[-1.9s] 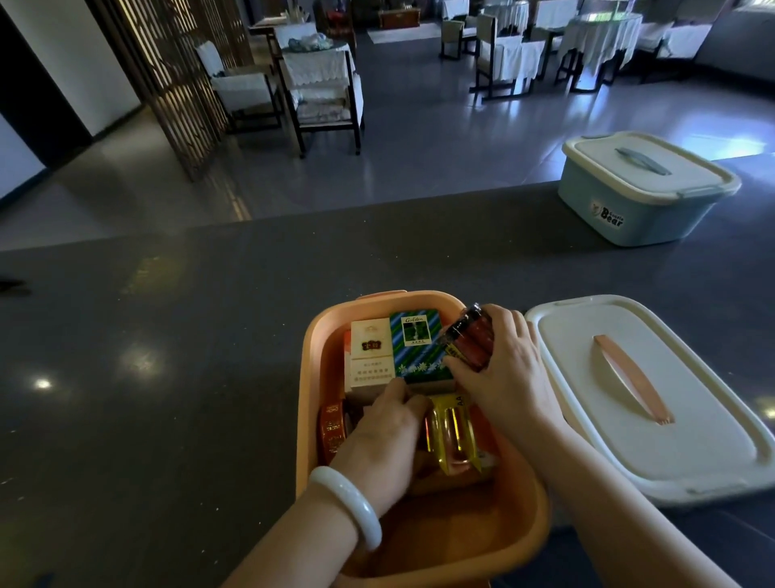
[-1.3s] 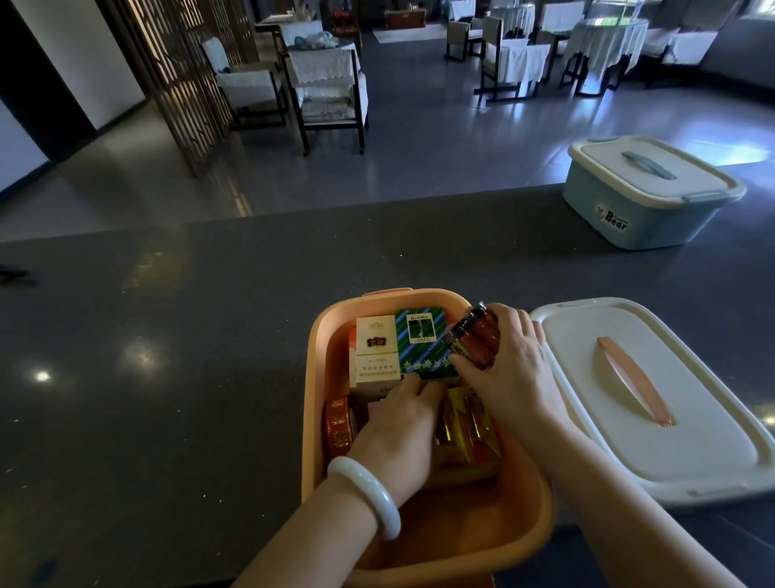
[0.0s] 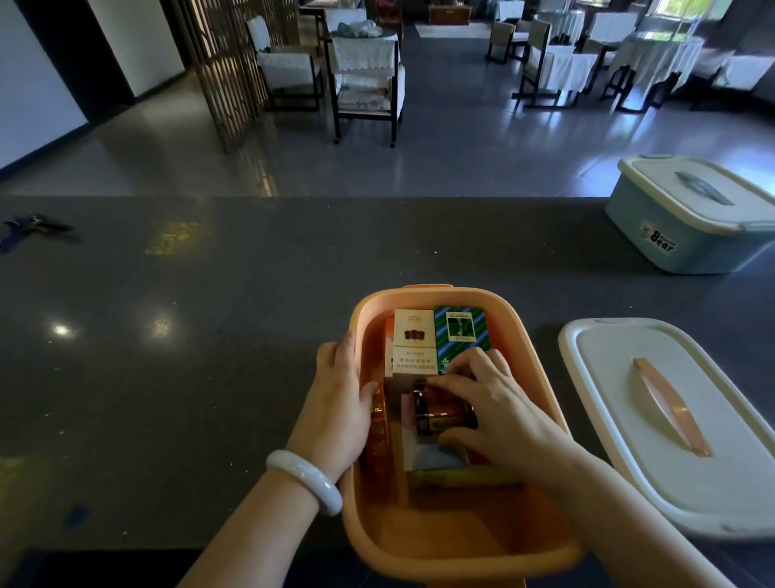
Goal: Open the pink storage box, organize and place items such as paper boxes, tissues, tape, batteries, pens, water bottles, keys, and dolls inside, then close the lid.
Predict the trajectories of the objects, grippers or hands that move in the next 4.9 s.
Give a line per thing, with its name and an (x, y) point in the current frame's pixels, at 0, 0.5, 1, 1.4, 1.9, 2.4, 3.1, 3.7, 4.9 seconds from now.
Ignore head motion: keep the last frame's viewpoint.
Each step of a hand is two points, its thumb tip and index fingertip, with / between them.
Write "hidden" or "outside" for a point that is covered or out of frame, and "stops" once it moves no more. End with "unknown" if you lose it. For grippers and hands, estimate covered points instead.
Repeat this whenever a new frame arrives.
blue tube with white cap: hidden hidden hidden outside outside outside outside outside (412, 320)
left hand: (375, 377)/(357, 320) (376, 378)/(357, 321) (378, 378)/(358, 319) (325, 361)/(306, 330) (31, 414)/outside outside outside outside (405, 325)/(407, 315)
right hand: (435, 430)/(423, 373) (436, 428)/(425, 371) (431, 418)/(427, 366) (380, 330)/(372, 313) (104, 370)/(83, 340) outside outside (12, 292)/(12, 295) (449, 310)/(448, 306)

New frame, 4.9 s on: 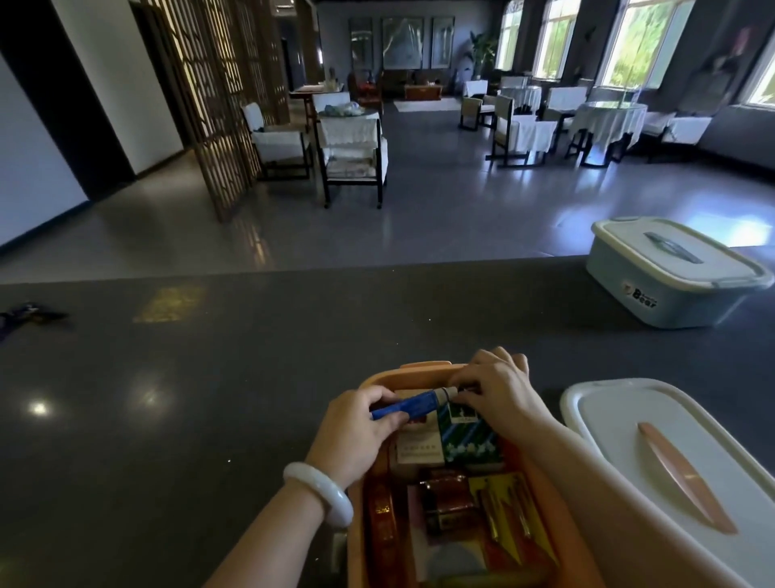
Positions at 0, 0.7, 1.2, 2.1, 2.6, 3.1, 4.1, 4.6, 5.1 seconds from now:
blue tube with white cap: (413, 405) (411, 405) (423, 406) (427, 402) stops
left hand: (406, 412)/(408, 401) (405, 406)/(410, 397) (395, 402)/(396, 385) (373, 406)/(365, 378) (381, 403)/(374, 384) (175, 436)/(173, 422) outside outside outside
right hand: (449, 389)/(447, 384) (448, 390)/(444, 371) (444, 406)/(434, 390) (446, 403)/(449, 390) (431, 395)/(429, 379) (224, 409)/(219, 389) outside/(17, 397) outside outside

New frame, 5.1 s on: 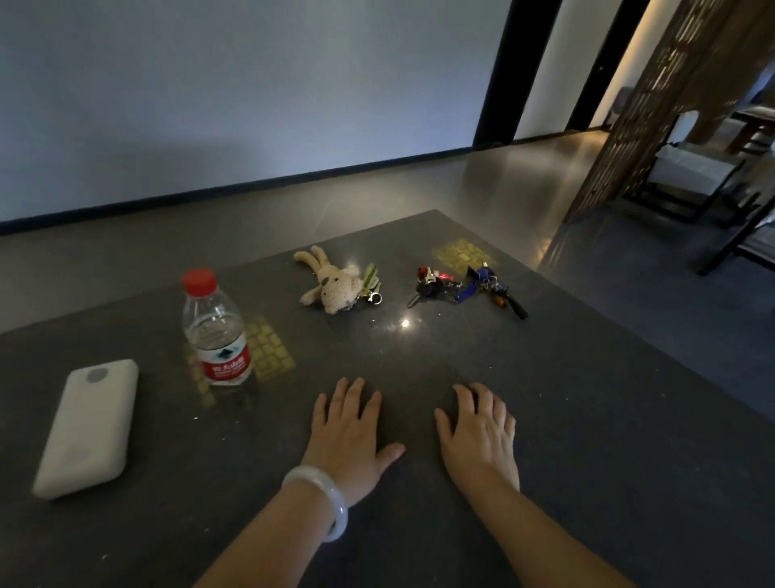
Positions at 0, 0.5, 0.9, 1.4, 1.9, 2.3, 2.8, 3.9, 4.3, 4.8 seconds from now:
water bottle with red cap: (217, 331) (219, 322) (280, 376) outside hidden hidden hidden hidden hidden hidden
left hand: (401, 439)/(380, 382) (260, 349)/(174, 318) (312, 394)/(280, 360) outside/(564, 571) unknown
right hand: (440, 408)/(458, 383) (442, 408)/(461, 384) (442, 412)/(460, 386) outside/(568, 577) unknown

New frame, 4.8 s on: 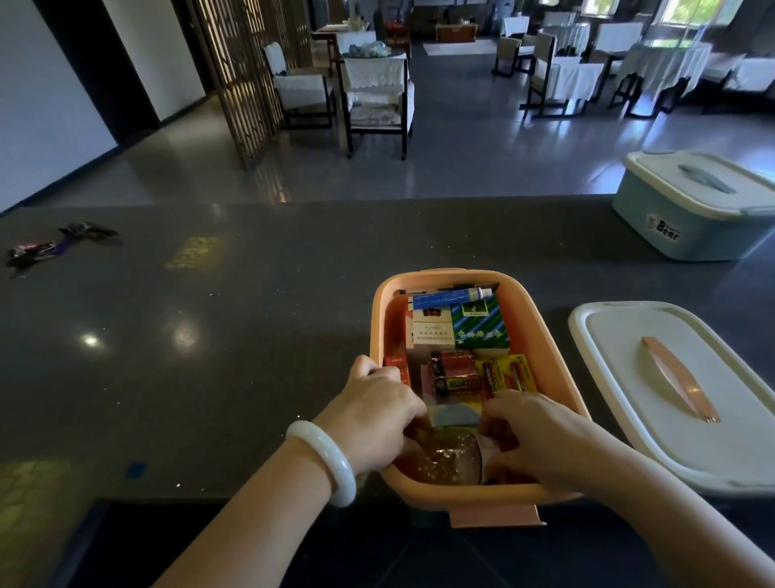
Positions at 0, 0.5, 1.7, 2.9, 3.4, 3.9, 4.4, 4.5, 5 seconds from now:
key bunch with blue strap: (85, 233) (85, 233) (85, 233) (83, 230) (94, 267) (109, 272) (111, 274) (109, 274) (105, 289)
key bunch with red charm: (33, 253) (33, 253) (33, 253) (33, 253) (33, 253) (33, 253) (30, 250) (26, 255) (12, 302)
left hand: (425, 435)/(434, 422) (314, 380)/(322, 361) (4, 336)/outside (44, 297)/(17, 295) (42, 297)/(15, 295) (50, 300)/(25, 299) (59, 261)/(48, 252) (59, 268)/(49, 261) (55, 321)/(20, 282)
right hand: (479, 464)/(481, 441) (382, 352)/(386, 349) (73, 319)/(82, 318) (92, 249)/(93, 234) (73, 249)/(75, 239) (102, 265)/(101, 261) (104, 265)/(101, 261) (103, 265)/(100, 262) (103, 278)/(95, 271)

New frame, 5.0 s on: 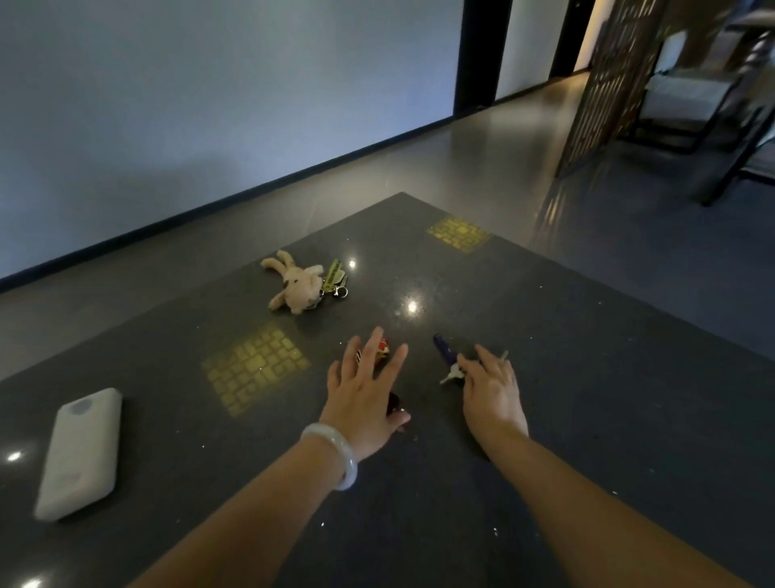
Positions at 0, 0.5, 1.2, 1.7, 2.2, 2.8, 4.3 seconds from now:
key bunch with blue strap: (455, 366) (489, 517) outside hidden hidden hidden hidden
key bunch with red charm: (381, 361) (390, 459) outside hidden hidden hidden hidden
left hand: (406, 412)/(402, 345) (409, 538)/(408, 476) outside unknown
right hand: (472, 373)/(464, 351) (489, 531)/(493, 475) outside unknown

